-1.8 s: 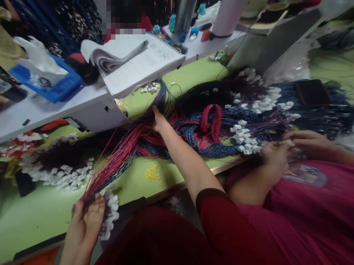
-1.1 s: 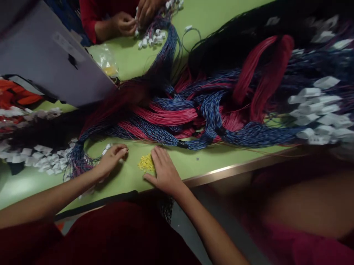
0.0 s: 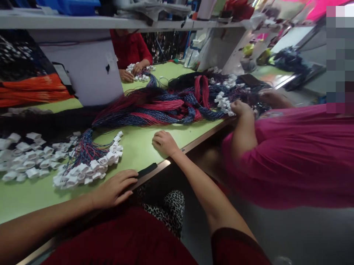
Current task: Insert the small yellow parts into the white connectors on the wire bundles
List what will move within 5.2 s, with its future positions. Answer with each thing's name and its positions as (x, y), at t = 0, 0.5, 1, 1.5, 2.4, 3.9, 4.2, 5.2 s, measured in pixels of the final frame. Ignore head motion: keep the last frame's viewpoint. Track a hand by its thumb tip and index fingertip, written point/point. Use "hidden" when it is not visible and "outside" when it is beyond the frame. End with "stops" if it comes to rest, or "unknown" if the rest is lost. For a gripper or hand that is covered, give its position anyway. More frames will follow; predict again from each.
red and blue wire bundle with white connectors: (88, 153) (88, 153) (88, 153) (88, 153) (106, 153) (130, 143) (129, 143) (137, 148)
left hand: (129, 190)/(138, 182) (130, 189)/(138, 180) (131, 188)/(139, 181) (73, 132)/(72, 123) (107, 130)/(100, 130) (125, 127)/(126, 126) (126, 127)/(127, 126) (131, 128)/(127, 125)
right hand: (154, 140)/(154, 143) (156, 138)/(155, 137) (163, 134)/(164, 137) (164, 133)/(165, 137) (166, 133)/(166, 135) (168, 134)/(168, 135) (165, 131)/(167, 133) (176, 146)/(180, 139)

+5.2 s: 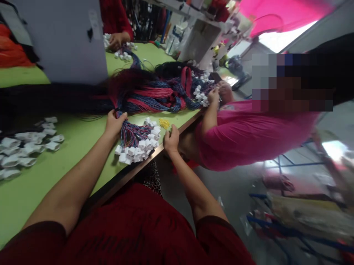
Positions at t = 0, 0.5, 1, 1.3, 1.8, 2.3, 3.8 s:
left hand: (125, 114)/(120, 110) (114, 142)/(114, 124) (119, 147)/(128, 136) (117, 143)/(122, 126) (117, 145)/(120, 126) (117, 145)/(120, 125) (134, 142)/(137, 137)

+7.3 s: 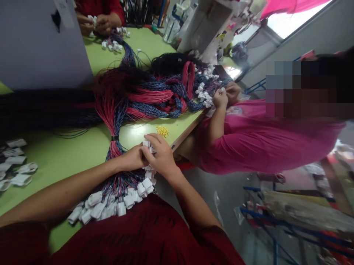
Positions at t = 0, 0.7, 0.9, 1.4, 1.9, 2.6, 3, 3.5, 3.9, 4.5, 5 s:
small yellow part: hidden hidden hidden (164, 139) (157, 151) (155, 151) (155, 152) (155, 155) (155, 156) hidden hidden
right hand: (143, 149)/(142, 138) (173, 151)/(168, 147) (169, 143)/(165, 145) (165, 140)/(164, 143) (157, 150)/(158, 154) (156, 149)/(157, 151) (155, 150)/(158, 152) (156, 153)/(156, 152) (155, 156)/(156, 153) (157, 161)/(157, 158) (162, 139)/(159, 137)

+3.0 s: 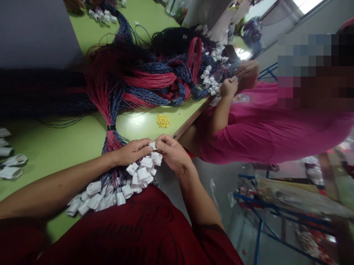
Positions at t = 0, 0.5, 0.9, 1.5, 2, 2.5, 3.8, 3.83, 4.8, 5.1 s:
small yellow part: hidden hidden hidden hidden hidden (160, 128) (156, 139) (156, 139) hidden hidden
left hand: (152, 148)/(152, 151) (152, 148)/(154, 150) (153, 149)/(153, 152) (153, 152)/(148, 148) (154, 150)/(151, 149) (151, 136)/(149, 140) (150, 140)/(149, 145) (150, 141)/(148, 145) (149, 135)/(149, 138) (153, 150)/(150, 147)
right hand: (156, 141)/(159, 143) (157, 145)/(157, 143) (156, 147)/(157, 144) (158, 153)/(158, 150) (163, 129)/(160, 127) (161, 132)/(157, 134) (160, 141)/(154, 139) (159, 141)/(154, 139) (158, 147)/(156, 137) (158, 143)/(156, 138)

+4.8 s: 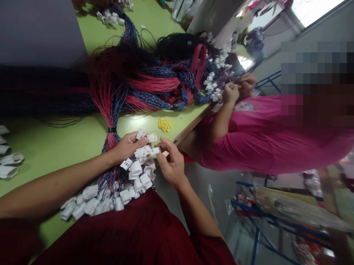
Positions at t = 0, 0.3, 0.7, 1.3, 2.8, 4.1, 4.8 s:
small yellow part: hidden hidden hidden (163, 133) (157, 145) hidden hidden
left hand: (150, 139)/(149, 141) (153, 155)/(150, 151) (151, 142)/(144, 145) (150, 141)/(144, 144) (152, 151)/(150, 151) (153, 153)/(147, 148) (150, 147)/(150, 143)
right hand: (158, 151)/(156, 141) (159, 147)/(157, 142) (166, 134)/(162, 131) (164, 135)/(162, 133) (160, 143)/(157, 146) (154, 148)/(152, 150) (160, 134)/(160, 138)

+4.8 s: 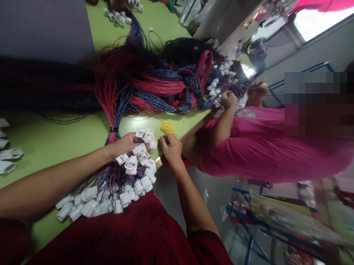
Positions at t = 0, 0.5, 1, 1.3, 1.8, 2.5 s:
small yellow part: (163, 136) (157, 147) (156, 146) (155, 146) hidden hidden
left hand: (154, 151)/(153, 146) (154, 153)/(152, 149) (154, 152)/(151, 150) (154, 151)/(150, 149) (156, 149)/(151, 145) (147, 138)/(143, 138)
right hand: (163, 138)/(162, 141) (159, 146)/(159, 150) (158, 145)/(160, 151) (157, 144)/(158, 144) (156, 147)/(157, 144) (141, 156)/(143, 145)

